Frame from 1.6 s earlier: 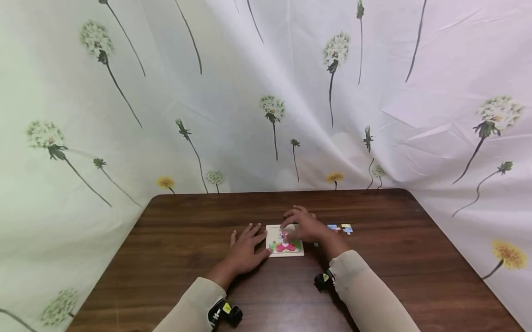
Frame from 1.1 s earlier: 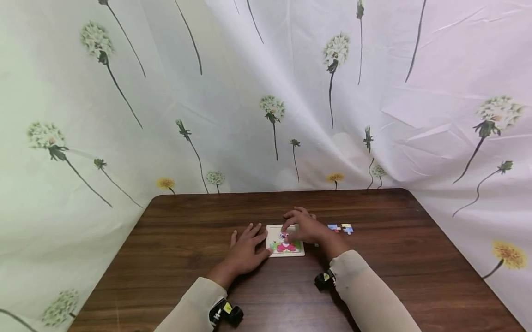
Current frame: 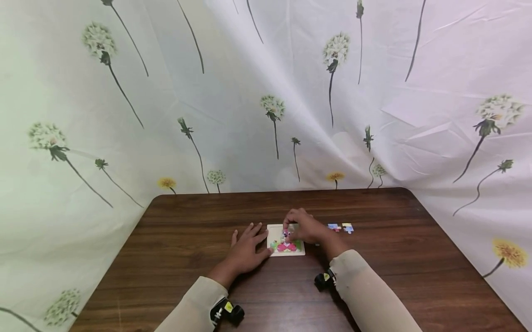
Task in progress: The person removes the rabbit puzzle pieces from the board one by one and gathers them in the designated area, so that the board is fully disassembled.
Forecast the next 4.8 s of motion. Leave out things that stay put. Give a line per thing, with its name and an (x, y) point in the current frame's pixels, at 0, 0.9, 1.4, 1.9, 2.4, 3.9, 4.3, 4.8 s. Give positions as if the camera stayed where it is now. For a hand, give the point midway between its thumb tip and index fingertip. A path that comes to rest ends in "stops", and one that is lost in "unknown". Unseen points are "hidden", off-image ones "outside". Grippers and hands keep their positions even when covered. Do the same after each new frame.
pink and white rabbit-face puzzle piece: (286, 234) (288, 235) (288, 235) (287, 233) (292, 231) (311, 229) (322, 233) (333, 234)
right hand: (275, 236) (275, 238) (278, 238) (276, 236) (280, 234) (299, 229) (311, 231) (323, 235)

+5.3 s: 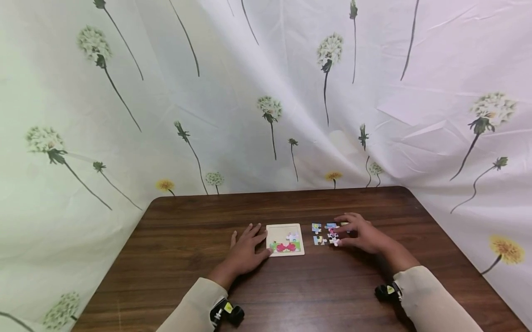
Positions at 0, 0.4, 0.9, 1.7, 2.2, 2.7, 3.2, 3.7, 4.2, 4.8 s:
right hand: (324, 237) (327, 238) (325, 238) (327, 239) (326, 238) (322, 232) (308, 225) (297, 223) (288, 224) (282, 228)

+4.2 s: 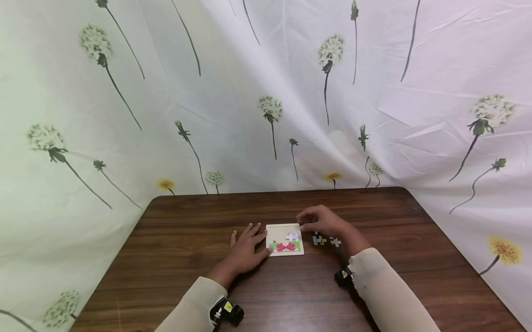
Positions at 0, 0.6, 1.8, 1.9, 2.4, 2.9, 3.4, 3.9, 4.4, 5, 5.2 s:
right hand: (288, 223) (281, 228) (280, 237) stops

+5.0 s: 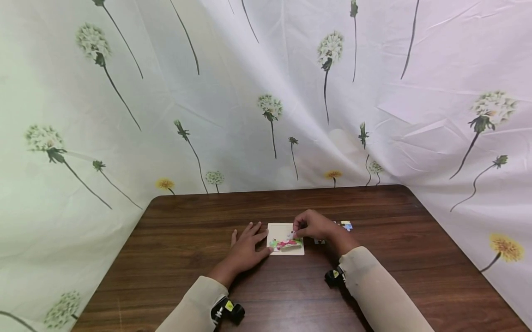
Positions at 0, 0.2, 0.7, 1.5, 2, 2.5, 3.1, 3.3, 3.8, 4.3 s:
white and pale blue puzzle piece: (293, 234) (293, 235) (294, 236) (293, 237) (292, 237) (293, 237) (293, 236) (294, 233) (300, 228) (306, 227)
right hand: (284, 236) (284, 236) (284, 237) (284, 239) (284, 239) (284, 240) (284, 238) (284, 235) (286, 227) (292, 228)

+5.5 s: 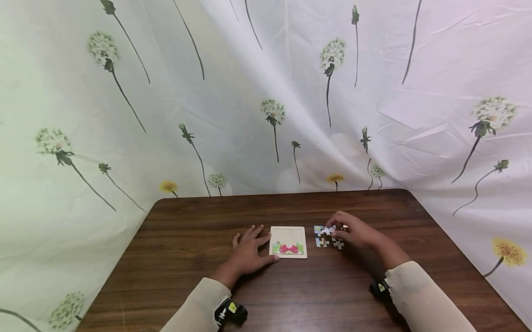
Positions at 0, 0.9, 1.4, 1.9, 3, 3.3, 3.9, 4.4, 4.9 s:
white and pale blue puzzle piece: (329, 230) (349, 238) (352, 241) stops
right hand: (318, 231) (338, 239) (341, 241) (341, 242) (341, 240) (337, 234) (319, 227) (305, 224) (289, 223)

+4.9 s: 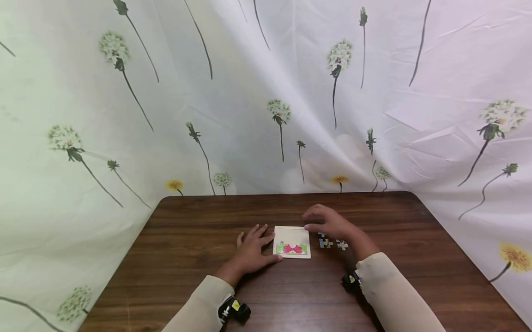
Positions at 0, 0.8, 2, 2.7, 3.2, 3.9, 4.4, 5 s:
right hand: (293, 223) (274, 229) (270, 242) (271, 245) (272, 243) stops

